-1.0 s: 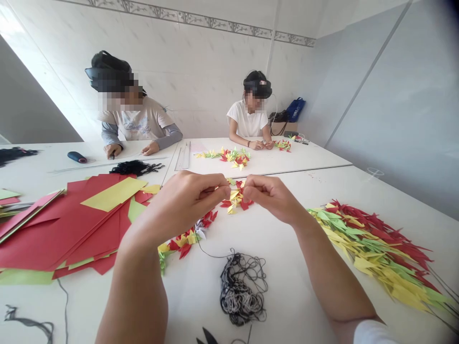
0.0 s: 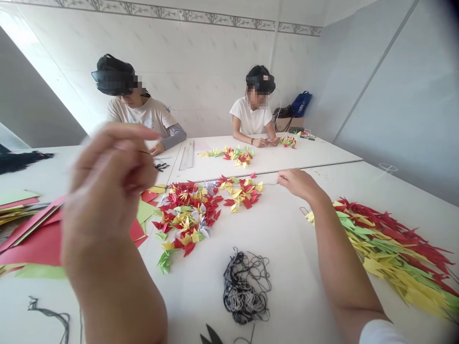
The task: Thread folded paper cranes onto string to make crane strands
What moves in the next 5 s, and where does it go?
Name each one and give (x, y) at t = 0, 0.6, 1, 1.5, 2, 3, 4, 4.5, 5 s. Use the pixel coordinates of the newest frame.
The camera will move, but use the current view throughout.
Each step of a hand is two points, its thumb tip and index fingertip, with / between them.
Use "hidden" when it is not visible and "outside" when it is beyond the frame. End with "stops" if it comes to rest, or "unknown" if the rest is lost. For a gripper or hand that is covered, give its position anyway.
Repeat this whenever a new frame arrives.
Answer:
length of black string: (215, 182) (226, 228) (225, 231) (243, 215) (244, 209) stops
left hand: (158, 152)/(171, 143) (234, 188)/(241, 183) (241, 187)/(241, 192) (239, 219)/(237, 224) (235, 213)/(233, 221) stops
right hand: (279, 178)/(280, 185) (240, 196)/(247, 200) (266, 164)/(263, 171) (247, 206)/(249, 215) (243, 209)/(240, 219) (238, 218)/(239, 222) stops

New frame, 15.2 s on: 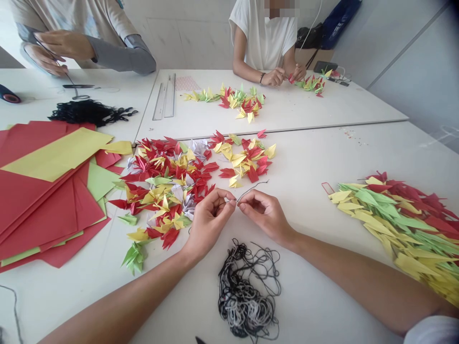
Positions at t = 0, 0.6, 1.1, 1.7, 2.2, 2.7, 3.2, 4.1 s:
left hand: (235, 199)/(233, 203) (236, 200)/(233, 206) (240, 206)/(237, 211) (240, 205)/(237, 211) (236, 207)/(238, 213) (233, 214)/(240, 213) (244, 208)/(241, 216) (235, 211)/(235, 216)
right hand: (239, 205)/(241, 209) (239, 205)/(241, 210) (242, 205)/(243, 207) (244, 202)/(247, 206) (263, 190)/(262, 195) (247, 204)/(247, 208) (248, 205)/(248, 211) (242, 211)/(242, 209)

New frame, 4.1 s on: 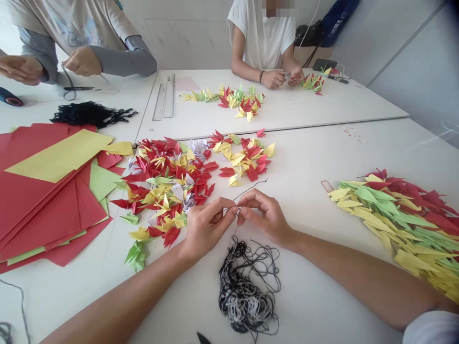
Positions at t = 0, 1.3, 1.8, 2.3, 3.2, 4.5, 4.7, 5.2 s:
length of black string: (245, 191) (243, 195) (243, 198) (247, 197) (278, 182) (247, 212) (240, 209) (241, 208)
left hand: (235, 209)/(234, 214) (228, 207)/(228, 217) (223, 204)/(223, 215) (240, 228)/(243, 236) (164, 198)/(186, 210) (234, 180)/(229, 183) (226, 178)/(224, 184) (227, 179)/(225, 184)
right hand: (241, 209)/(241, 208) (262, 184)/(259, 188) (239, 210)/(237, 210) (269, 173)/(262, 178) (299, 158)/(297, 153) (256, 193)/(251, 195) (252, 197)/(246, 199) (252, 196)/(246, 197)

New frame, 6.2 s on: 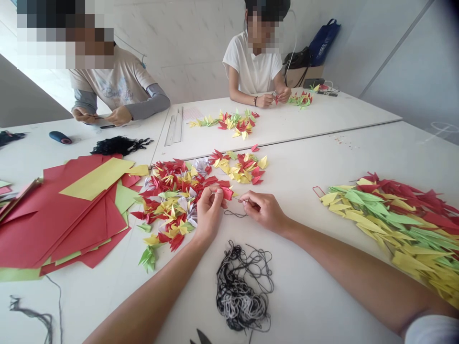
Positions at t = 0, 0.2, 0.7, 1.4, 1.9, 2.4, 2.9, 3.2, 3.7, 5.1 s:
length of black string: (236, 214) (236, 214) (236, 214) (236, 214) (238, 214) (239, 214) (239, 216) (239, 215) (254, 190) (251, 199)
red paper crane: (226, 192) (226, 192) (226, 192) (227, 192) (233, 194) (235, 195) (238, 200) (241, 197) (273, 165) (293, 162)
left hand: (221, 189)/(222, 194) (221, 190)/(222, 194) (222, 189)/(222, 194) (222, 189)/(221, 194) (230, 194)/(229, 199) (230, 198)/(227, 198) (235, 199)/(235, 200) (228, 198)/(228, 201) (225, 201)/(225, 204) (232, 200)/(238, 204)
right hand: (246, 203)/(241, 206) (246, 203)/(241, 206) (245, 204)/(241, 206) (245, 203)/(241, 205) (244, 203)/(241, 206) (244, 199)/(241, 199) (243, 203)/(236, 199) (244, 198)/(241, 200) (279, 169)/(276, 166) (265, 177)/(254, 171)

